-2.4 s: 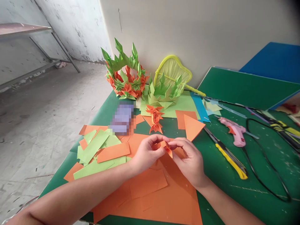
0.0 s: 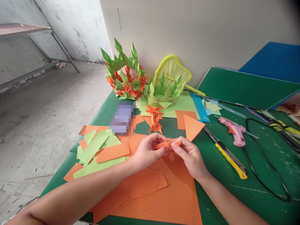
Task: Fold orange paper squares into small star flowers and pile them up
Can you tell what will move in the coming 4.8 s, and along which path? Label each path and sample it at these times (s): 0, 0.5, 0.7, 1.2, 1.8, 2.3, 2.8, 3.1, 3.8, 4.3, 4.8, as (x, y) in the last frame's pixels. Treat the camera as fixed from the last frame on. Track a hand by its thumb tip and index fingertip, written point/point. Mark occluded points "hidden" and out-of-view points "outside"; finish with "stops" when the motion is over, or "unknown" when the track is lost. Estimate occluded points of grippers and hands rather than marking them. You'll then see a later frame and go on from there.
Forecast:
left hand: (171, 147)/(166, 143) (173, 151)/(167, 146) (173, 150)/(168, 147) (169, 148)/(160, 137) (170, 145)/(162, 135) (169, 145)/(161, 136) (167, 147)/(166, 146) (168, 145)/(167, 145) (168, 143)/(163, 148) (170, 144)/(166, 147) (167, 139)/(161, 143)
right hand: (173, 146)/(174, 149) (173, 149)/(170, 149) (175, 148)/(172, 150) (173, 146)/(175, 144) (171, 146)/(179, 146) (169, 147)/(172, 140) (175, 143)/(177, 134) (173, 144)/(172, 140) (170, 146)/(171, 145) (172, 144)/(173, 141) (173, 146)/(171, 146)

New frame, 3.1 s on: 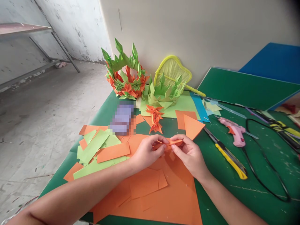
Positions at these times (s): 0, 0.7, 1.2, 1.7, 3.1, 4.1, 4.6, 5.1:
orange origami star flower: (170, 144) (171, 145) (171, 145) (168, 141) (163, 141) (164, 147) stops
left hand: (168, 145)/(167, 145) (168, 142)/(163, 148) (171, 144)/(166, 147) (167, 139)/(161, 143) (168, 142)/(167, 140) (169, 150)/(166, 143) (169, 146)/(170, 144) (169, 148)/(169, 144)
right hand: (173, 144)/(172, 140) (170, 145)/(171, 145) (172, 144)/(173, 141) (173, 146)/(171, 146) (170, 150)/(169, 145) (169, 148)/(169, 150) stops

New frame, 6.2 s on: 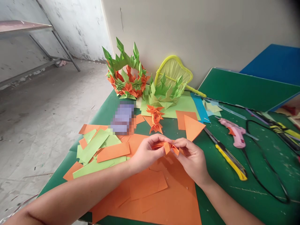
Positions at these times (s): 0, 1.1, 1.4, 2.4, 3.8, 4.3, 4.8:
left hand: (172, 148)/(171, 144) (171, 143)/(171, 143) (171, 145)/(168, 144) (174, 151)/(171, 147) (170, 145)/(164, 141) (172, 148)/(168, 146) (171, 149)/(169, 148)

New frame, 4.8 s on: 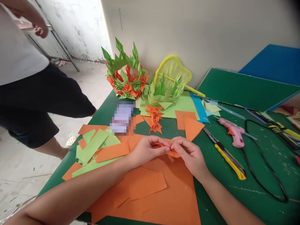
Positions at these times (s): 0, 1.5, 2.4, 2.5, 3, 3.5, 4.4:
orange origami star flower: (170, 149) (166, 146) (168, 142) stops
left hand: (170, 149)/(168, 148) (170, 144)/(160, 136) (172, 150)/(167, 142) (172, 149)/(167, 142) (172, 150)/(166, 145) (173, 152)/(168, 144) (172, 149)/(169, 141)
right hand: (174, 146)/(174, 150) (172, 145)/(171, 144) (172, 147)/(172, 149) (172, 146)/(173, 149) (171, 147)/(171, 139) (172, 146)/(173, 146) (173, 147)/(173, 147)

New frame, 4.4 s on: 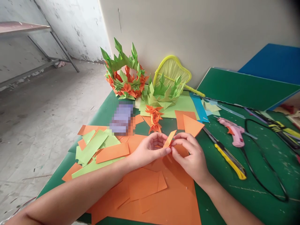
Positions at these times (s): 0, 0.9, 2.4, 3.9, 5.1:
orange origami star flower: (169, 142) (169, 145) (165, 149) (148, 123) (149, 124)
creased orange paper square: (192, 126) (192, 126) (192, 126) (191, 127) (164, 143)
left hand: (172, 149)/(168, 141) (168, 146)/(168, 143) (160, 148)/(161, 150) (147, 127)/(147, 128) (161, 135)/(161, 140)
right hand: (173, 147)/(173, 147) (175, 146)/(173, 147) (171, 148)/(170, 152) (192, 132)/(194, 126) (176, 156)/(162, 154)

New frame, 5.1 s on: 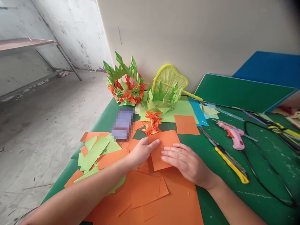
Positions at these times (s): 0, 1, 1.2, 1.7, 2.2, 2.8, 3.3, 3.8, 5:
creased orange paper square: (164, 148) (165, 148) (168, 150) (168, 153) (168, 153) (166, 155) stops
left hand: (161, 140)/(161, 144) (164, 144)/(165, 144) (166, 151)/(169, 149) (167, 151)/(166, 149) (164, 149)/(167, 149) (162, 150)/(166, 151) (161, 150)/(163, 153) (160, 151)/(162, 157) (161, 150)/(163, 156)
right hand: (176, 161)/(163, 159) (175, 157)/(170, 158) (175, 150)/(180, 151) (174, 149)/(177, 140) (175, 149)/(176, 143) (171, 149)/(169, 150) (170, 148)/(167, 147) (171, 151)/(170, 153) (184, 158)/(188, 167)

